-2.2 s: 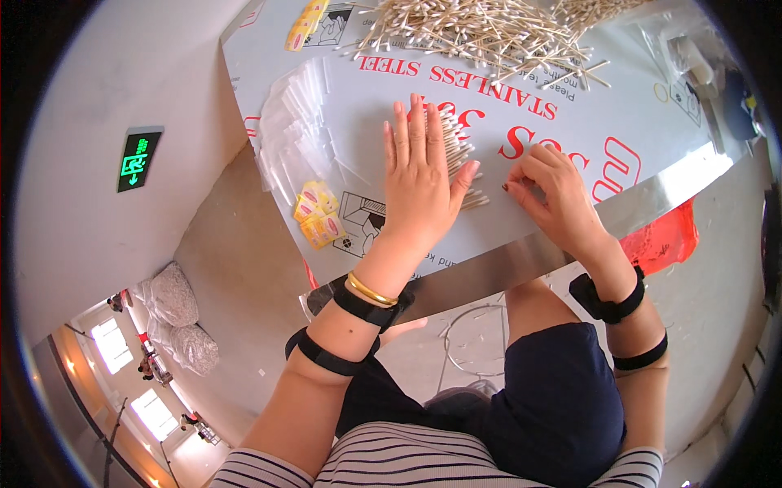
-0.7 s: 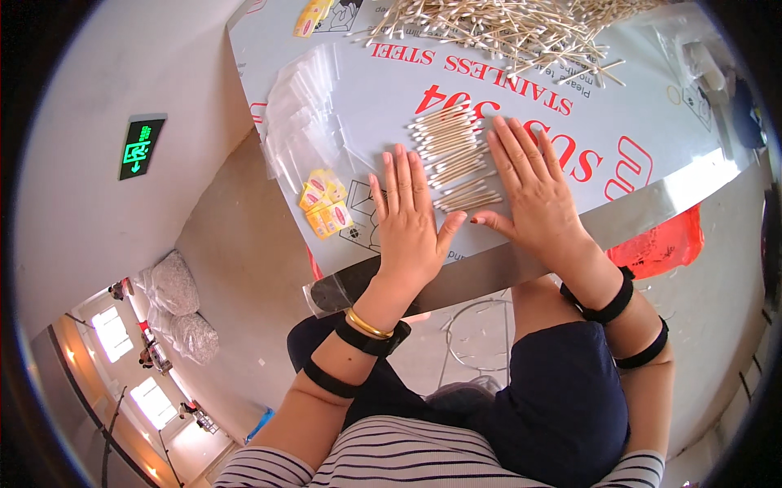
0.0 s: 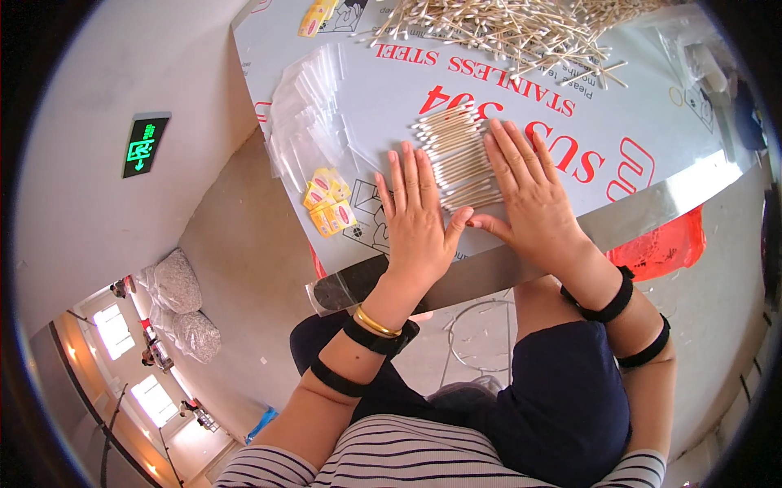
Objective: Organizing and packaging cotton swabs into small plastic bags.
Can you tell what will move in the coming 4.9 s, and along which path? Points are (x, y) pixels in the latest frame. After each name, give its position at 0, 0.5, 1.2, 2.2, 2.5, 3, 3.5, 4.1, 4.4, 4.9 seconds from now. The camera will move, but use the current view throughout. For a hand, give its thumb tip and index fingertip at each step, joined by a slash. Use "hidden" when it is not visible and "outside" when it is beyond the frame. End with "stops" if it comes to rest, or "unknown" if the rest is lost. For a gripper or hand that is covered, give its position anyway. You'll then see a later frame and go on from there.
row of wooden cotton swabs: (458, 156) (457, 151) (458, 157) (460, 153) (465, 152) (471, 151) (474, 164) (477, 164) (478, 164) (467, 170)
small bunch of cotton swabs: hidden hidden hidden hidden hidden hidden hidden (547, 69) (538, 62) (491, 74)
right hand: (467, 221)/(492, 132) (463, 195)/(486, 109) (460, 208)/(461, 123) (466, 171)/(488, 95) (502, 176)/(525, 106) (542, 177)/(552, 126) (538, 181)/(546, 130) (567, 122)/(558, 77) (557, 77)/(543, 58) (511, 64)/(513, 62)

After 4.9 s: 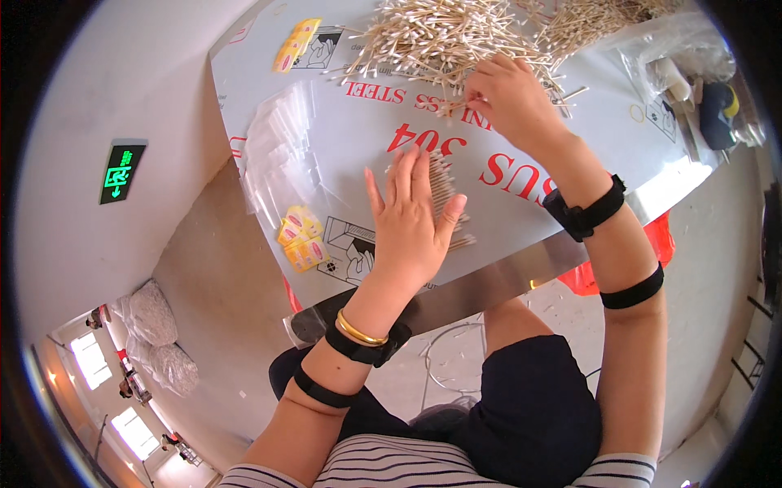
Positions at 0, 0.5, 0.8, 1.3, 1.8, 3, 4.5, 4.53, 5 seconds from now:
small bunch of cotton swabs: (455, 109) (409, 129) (417, 131) (425, 133) (412, 133) stops
wooden cotton swab: hidden hidden (377, 131) (371, 128) (372, 123) (392, 118) (385, 99) (381, 100) (378, 111)
left hand: (460, 197)/(420, 149) (394, 142)/(384, 120) (385, 136)/(379, 131) (375, 138)/(369, 135) (373, 134)/(368, 131) (400, 122)/(397, 116) (370, 114)/(361, 115) (364, 115)/(356, 116) (367, 125)/(360, 112)
right hand: (473, 98)/(475, 95) (428, 129)/(427, 120) (454, 125)/(456, 120) (470, 121)/(471, 119) (439, 122)/(439, 117) (432, 108)/(432, 105) (471, 99)/(469, 96) (469, 101)/(467, 98) (458, 118)/(454, 112)

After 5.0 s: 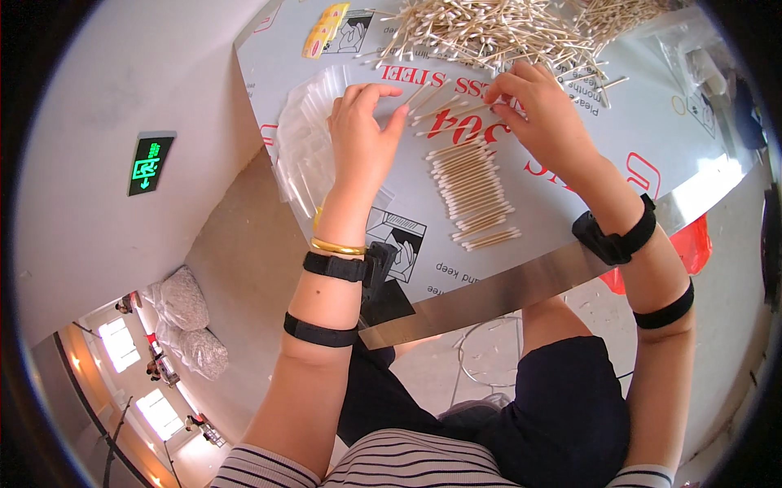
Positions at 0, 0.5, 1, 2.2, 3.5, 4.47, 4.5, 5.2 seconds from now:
wooden cotton swab: (467, 111) (461, 108) (455, 106) (665, 175) hidden hidden hidden hidden
left hand: (405, 110)/(398, 97) (442, 121)/(435, 113) (437, 118)/(433, 120) (434, 125)/(403, 84) (433, 124)/(427, 114) (435, 117)/(426, 114) (434, 117)/(425, 113) (418, 135)/(412, 128)
right hand: (501, 104)/(497, 98) (492, 101)/(492, 96) (486, 103)/(481, 102) (670, 172)/(671, 178) (515, 109)/(517, 104) (499, 110)/(502, 103) (503, 108)/(506, 102) (476, 106)/(478, 103)

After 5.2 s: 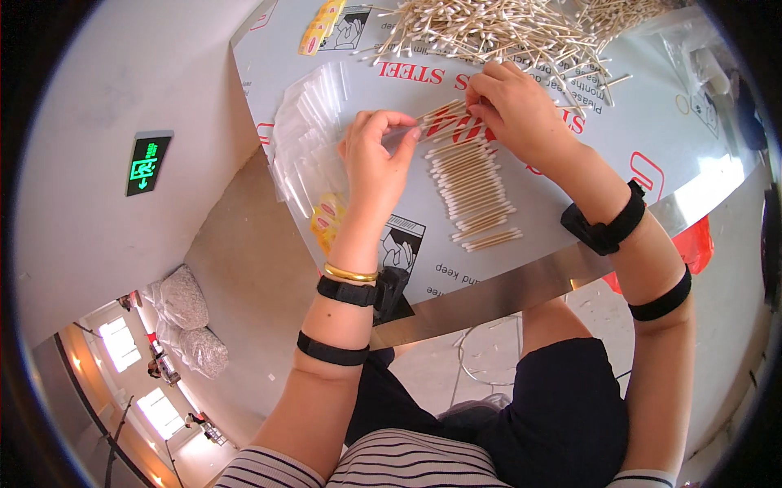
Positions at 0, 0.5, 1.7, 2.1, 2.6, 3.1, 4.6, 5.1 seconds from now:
wooden cotton swab: hidden hidden hidden hidden hidden hidden (531, 113) (454, 99)
left hand: (418, 133)/(411, 125) (421, 132)/(420, 127) (436, 120)/(446, 108) (449, 147)/(419, 102) (462, 168)/(402, 121) (472, 166)/(414, 111) (441, 136)/(438, 115) (451, 143)/(448, 116)
right hand: (477, 103)/(479, 100) (475, 104)/(478, 100) (512, 90)/(514, 88) (490, 144)/(492, 97) (469, 171)/(488, 92) (476, 161)/(495, 88) (551, 109)/(544, 99) (481, 85)/(482, 80)

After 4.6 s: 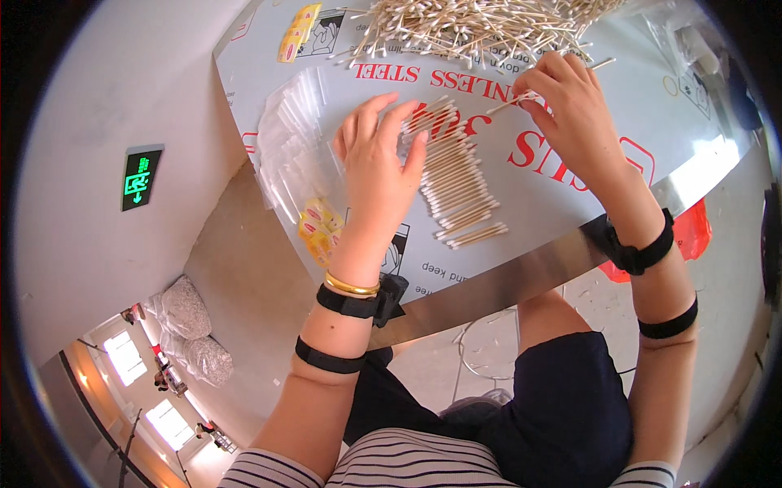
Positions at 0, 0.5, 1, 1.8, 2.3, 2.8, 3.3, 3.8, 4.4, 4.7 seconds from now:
wooden cotton swab: (510, 104) (431, 96) (439, 105) (432, 109) (399, 177) (354, 441) hidden hidden hidden outside
left hand: (419, 135)/(415, 113) (430, 140)/(425, 113) (423, 146)/(415, 115) (432, 147)/(414, 108) (420, 171)/(409, 169) (332, 445)/(362, 424) unknown
right hand: (529, 99)/(522, 88) (457, 79)/(458, 75) (475, 92)/(473, 89) (463, 99)/(464, 92) (448, 147)/(453, 132) (418, 453)/(416, 447) unknown

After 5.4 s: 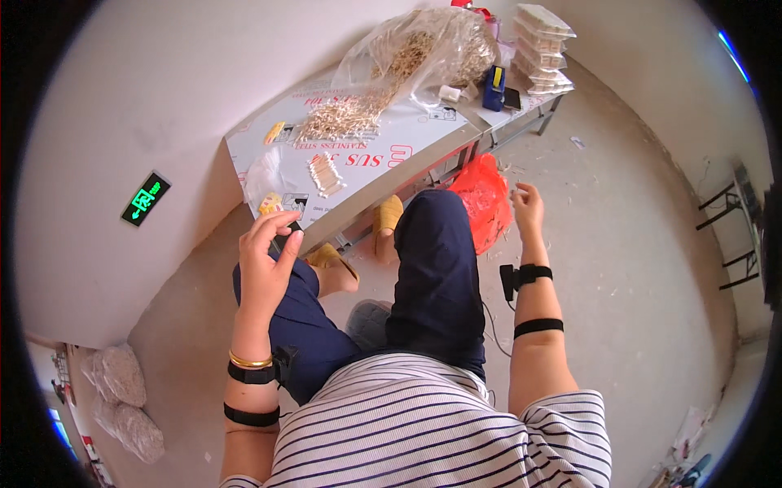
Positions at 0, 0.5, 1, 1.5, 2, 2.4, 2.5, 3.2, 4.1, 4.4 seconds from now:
wooden cotton swab: (513, 195) (519, 194) (442, 174) hidden hidden hidden hidden hidden hidden hidden
left hand: (302, 234)/(298, 215) (291, 157)/(291, 145) (306, 115)/(306, 105) (315, 168)/(313, 160) (307, 244)/(302, 229) (314, 267)/(291, 236) (339, 285)/(319, 250) (378, 264)/(371, 239) (338, 300)/(335, 304) (329, 401)/(341, 415)
right hand: (514, 190)/(515, 185) (518, 178)/(512, 177) (442, 168)/(438, 169) (406, 239)/(407, 233) (407, 239)/(405, 226) (400, 245)/(401, 216) (398, 241)/(402, 213) (383, 235)/(386, 230) (424, 259)/(423, 260) (423, 267)/(422, 267)

